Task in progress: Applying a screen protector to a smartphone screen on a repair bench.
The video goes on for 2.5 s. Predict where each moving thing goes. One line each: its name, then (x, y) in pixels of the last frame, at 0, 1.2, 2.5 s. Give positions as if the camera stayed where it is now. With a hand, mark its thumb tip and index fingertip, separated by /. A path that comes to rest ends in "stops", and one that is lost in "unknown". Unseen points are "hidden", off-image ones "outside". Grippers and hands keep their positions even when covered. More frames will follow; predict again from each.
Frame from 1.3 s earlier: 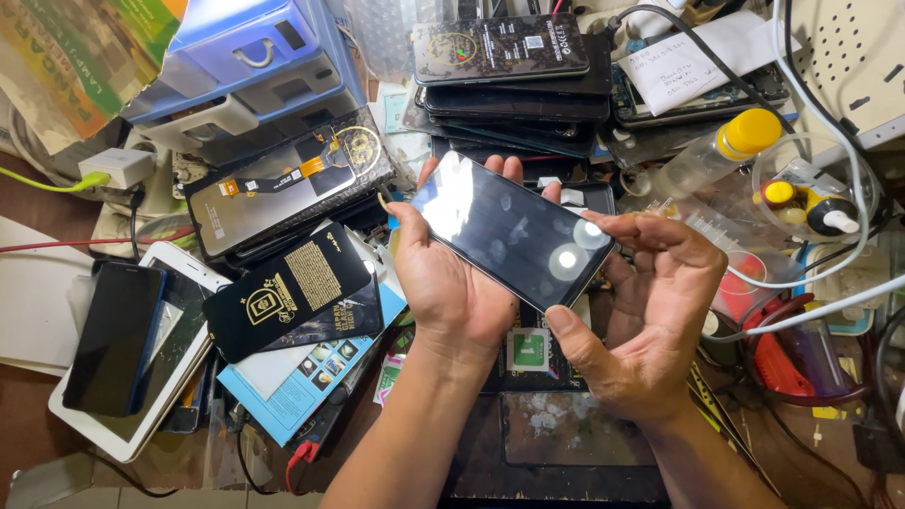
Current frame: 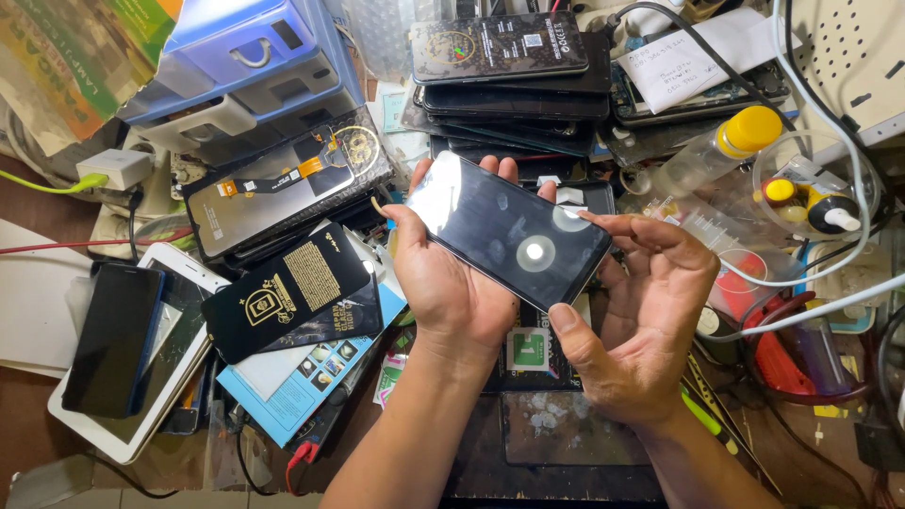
black-screen smartphone: (509, 232) (505, 230) (497, 307)
left hand: (382, 202)/(433, 167) (357, 220)/(433, 163) (360, 315)/(404, 243)
right hand: (564, 309)/(639, 233) (562, 309)/(638, 236) (557, 393)/(633, 292)

